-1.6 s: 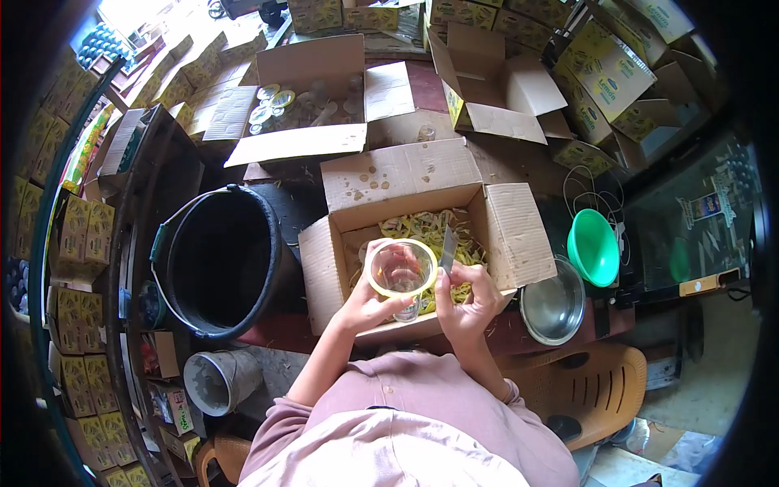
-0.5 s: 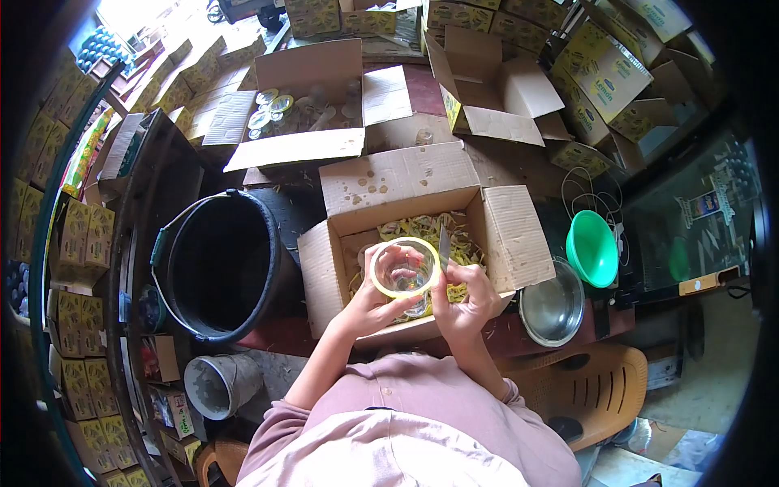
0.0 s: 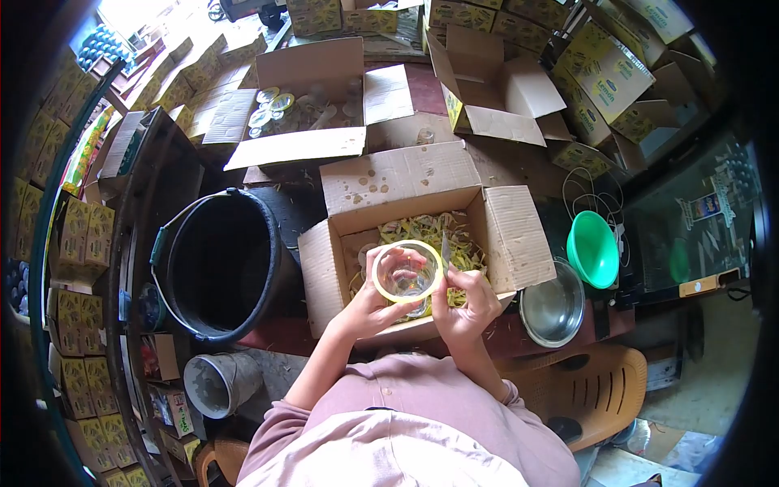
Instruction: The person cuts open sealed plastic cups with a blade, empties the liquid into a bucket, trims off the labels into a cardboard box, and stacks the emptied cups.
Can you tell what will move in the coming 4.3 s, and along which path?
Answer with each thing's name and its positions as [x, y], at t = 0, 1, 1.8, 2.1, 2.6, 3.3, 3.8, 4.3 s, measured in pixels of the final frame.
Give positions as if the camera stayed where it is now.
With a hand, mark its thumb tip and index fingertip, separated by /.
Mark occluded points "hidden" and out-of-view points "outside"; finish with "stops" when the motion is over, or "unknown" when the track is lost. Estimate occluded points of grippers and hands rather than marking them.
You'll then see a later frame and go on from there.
clear plastic cup with yellow rim: [407, 273] [405, 270] [401, 272] [405, 279] [398, 274] [409, 289] [405, 269] [408, 280]
left hand: [418, 303]/[405, 246] [421, 301]/[406, 244] [420, 305]/[405, 246] [420, 312]/[414, 256] [422, 306]/[406, 247] [420, 322]/[417, 260] [420, 300]/[407, 246] [416, 311]/[412, 256]

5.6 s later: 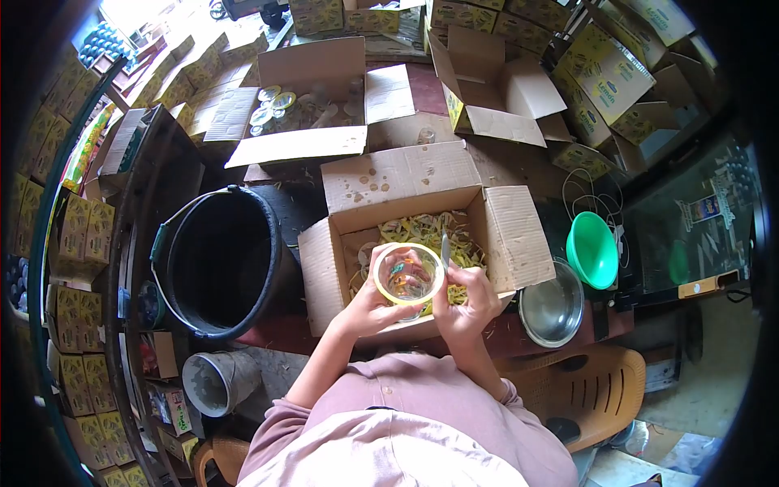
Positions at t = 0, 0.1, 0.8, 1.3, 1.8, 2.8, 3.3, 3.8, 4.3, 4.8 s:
small metal blade: [446, 251] [440, 245] [429, 263] [438, 251] [443, 258] [435, 265] [433, 258] [438, 269] [433, 258] [434, 262]
left hand: [422, 306]/[408, 248] [417, 308]/[409, 249] [396, 293]/[399, 240] [418, 310]/[408, 249] [420, 315]/[410, 254] [412, 317]/[400, 255] [406, 312]/[402, 257] [395, 308]/[406, 256] [405, 315]/[418, 266] [405, 317]/[415, 266]

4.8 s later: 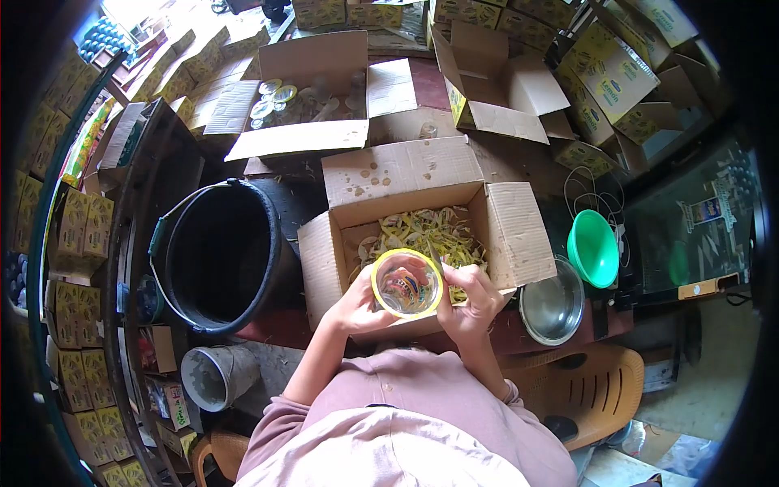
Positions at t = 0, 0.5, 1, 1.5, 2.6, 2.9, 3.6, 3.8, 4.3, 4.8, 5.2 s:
clear plastic cup with yellow rim: [407, 284] [405, 283] [408, 294] [381, 294] [344, 296] [349, 300] [354, 295] [365, 301] [219, 260] [214, 248] [235, 204]
small metal blade: [436, 258] [438, 258] [478, 237] [510, 264] [539, 316] [530, 308] [525, 314] stops
left hand: [406, 314]/[417, 261] [404, 312]/[418, 264] [406, 328]/[418, 266] [401, 320]/[376, 271] [364, 319]/[342, 269] [368, 326]/[348, 275] [371, 325]/[349, 269] [381, 327]/[364, 269] [208, 270]/[215, 249] [188, 262]/[200, 241] [212, 213]/[223, 206]
right hand: [439, 277]/[443, 268] [438, 279]/[442, 270] [468, 259]/[476, 250] [500, 281]/[499, 247] [532, 317]/[548, 313] [522, 311]/[539, 309] [544, 326]/[559, 332] [502, 297]/[518, 286] [286, 271]/[292, 227] [406, 161]/[416, 147] [427, 137]/[439, 119]

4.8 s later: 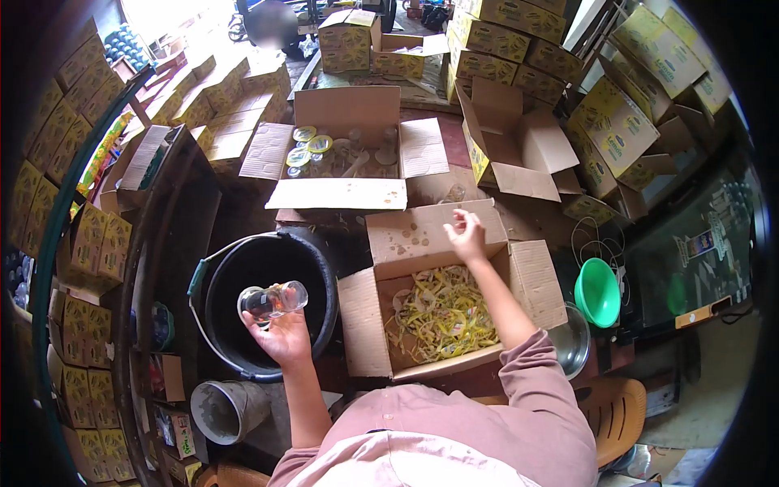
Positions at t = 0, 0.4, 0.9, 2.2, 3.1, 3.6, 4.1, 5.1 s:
clear plastic cup with yellow rim: [273, 301] [298, 261] [297, 251] [373, 279] [415, 271] [426, 272] [413, 259] [407, 268]
clear printed plastic cup: [455, 195] [452, 198] [482, 166] [414, 235] [457, 237] [468, 228] [439, 213] [428, 226]
left hand: [245, 312]/[258, 293] [275, 269]/[284, 261] [279, 258]/[281, 251] [391, 296]/[369, 254] [403, 314]/[377, 266] [409, 312]/[393, 268] [409, 297]/[392, 265] [411, 297]/[411, 258]
right hand: [445, 226]/[454, 213] [456, 198]/[466, 180] [493, 164]/[502, 161] [428, 245]/[408, 214] [470, 238]/[481, 199] [461, 231]/[481, 187] [409, 227]/[425, 190] [410, 233]/[411, 217]

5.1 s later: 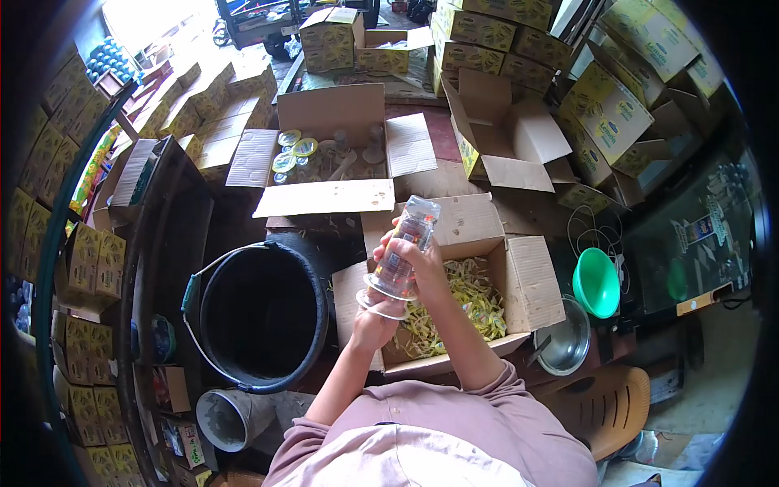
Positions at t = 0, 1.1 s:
clear plastic cup with yellow rim: [393, 275] [475, 177]
clear printed plastic cup: [413, 231] [497, 181]
left hand: [398, 305]/[398, 264] [350, 303]/[356, 264]
right hand: [393, 241]/[395, 222] [499, 175]/[505, 172]

